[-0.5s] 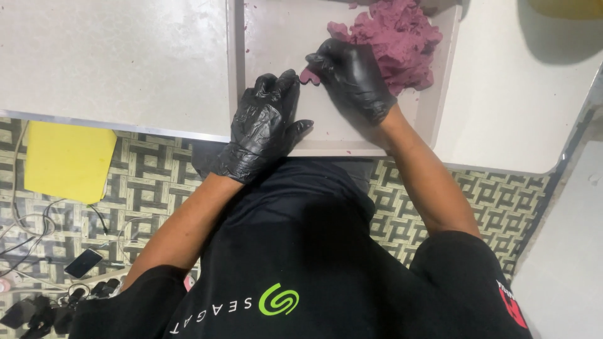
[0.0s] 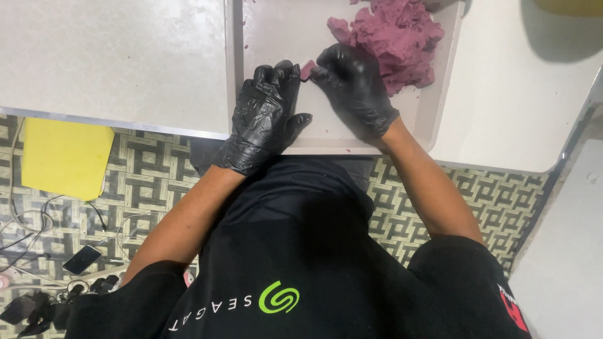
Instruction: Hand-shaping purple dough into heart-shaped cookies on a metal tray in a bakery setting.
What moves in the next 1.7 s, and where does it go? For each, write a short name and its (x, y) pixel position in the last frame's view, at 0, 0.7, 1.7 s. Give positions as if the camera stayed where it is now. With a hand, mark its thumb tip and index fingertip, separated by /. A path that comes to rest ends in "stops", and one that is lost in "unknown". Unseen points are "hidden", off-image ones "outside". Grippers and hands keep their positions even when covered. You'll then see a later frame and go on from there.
left hand: (307, 117)/(295, 66) (303, 112)/(291, 65) (295, 91)/(292, 65)
right hand: (311, 68)/(319, 79) (308, 101)/(308, 62) (306, 100)/(305, 67)

